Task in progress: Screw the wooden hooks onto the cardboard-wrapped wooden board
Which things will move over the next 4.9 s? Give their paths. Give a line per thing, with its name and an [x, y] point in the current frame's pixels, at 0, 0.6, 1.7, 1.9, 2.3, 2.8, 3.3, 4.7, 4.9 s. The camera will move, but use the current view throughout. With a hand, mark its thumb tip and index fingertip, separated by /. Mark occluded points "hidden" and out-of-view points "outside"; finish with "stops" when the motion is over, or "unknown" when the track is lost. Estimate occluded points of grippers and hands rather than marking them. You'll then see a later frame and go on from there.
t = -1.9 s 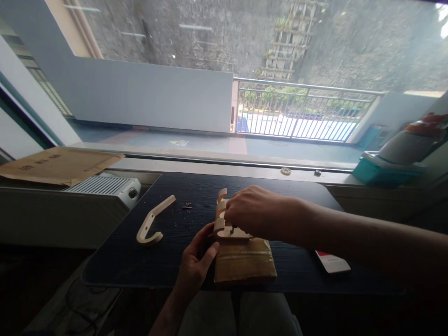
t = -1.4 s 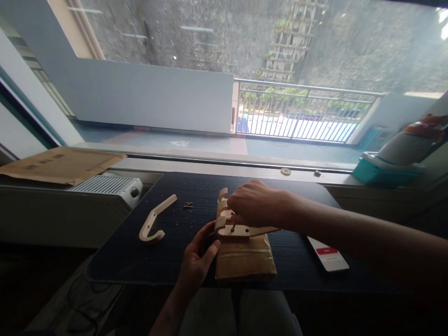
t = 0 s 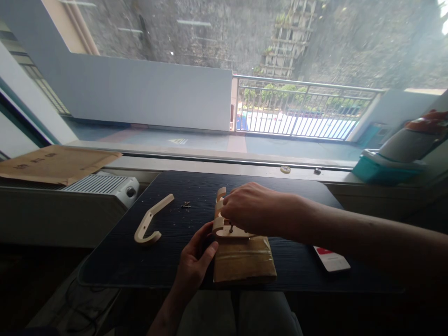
right hand: [240, 218]/[237, 223] [239, 219]/[238, 220] [242, 220]/[239, 226] [239, 220]/[237, 225] [229, 220]/[238, 218] [241, 218]/[239, 226] [228, 217]/[237, 219] [239, 218]/[238, 223] [232, 216]/[239, 217]

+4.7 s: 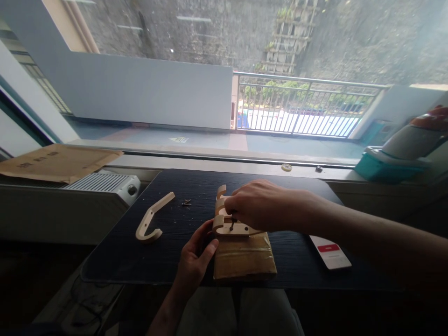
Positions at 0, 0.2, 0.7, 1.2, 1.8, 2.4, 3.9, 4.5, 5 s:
stubby black-handled screwdriver: [233, 217] [234, 215] [232, 217] [233, 216] [234, 215] [234, 215] [237, 215] [231, 218] [257, 208]
right hand: [238, 216]/[238, 221] [231, 214]/[238, 215] [240, 216]/[242, 222] [229, 212]/[237, 214] [239, 213]/[241, 218] [241, 216]/[241, 221] [231, 213]/[242, 215] [240, 214]/[241, 220] [249, 211]/[252, 212]

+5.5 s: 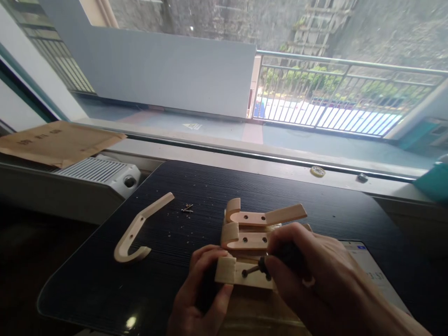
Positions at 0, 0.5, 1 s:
stubby black-handled screwdriver: [277, 260] [267, 259] [264, 260]
right hand: [273, 253]/[277, 262] [266, 254]/[268, 266] [261, 263]/[258, 269]

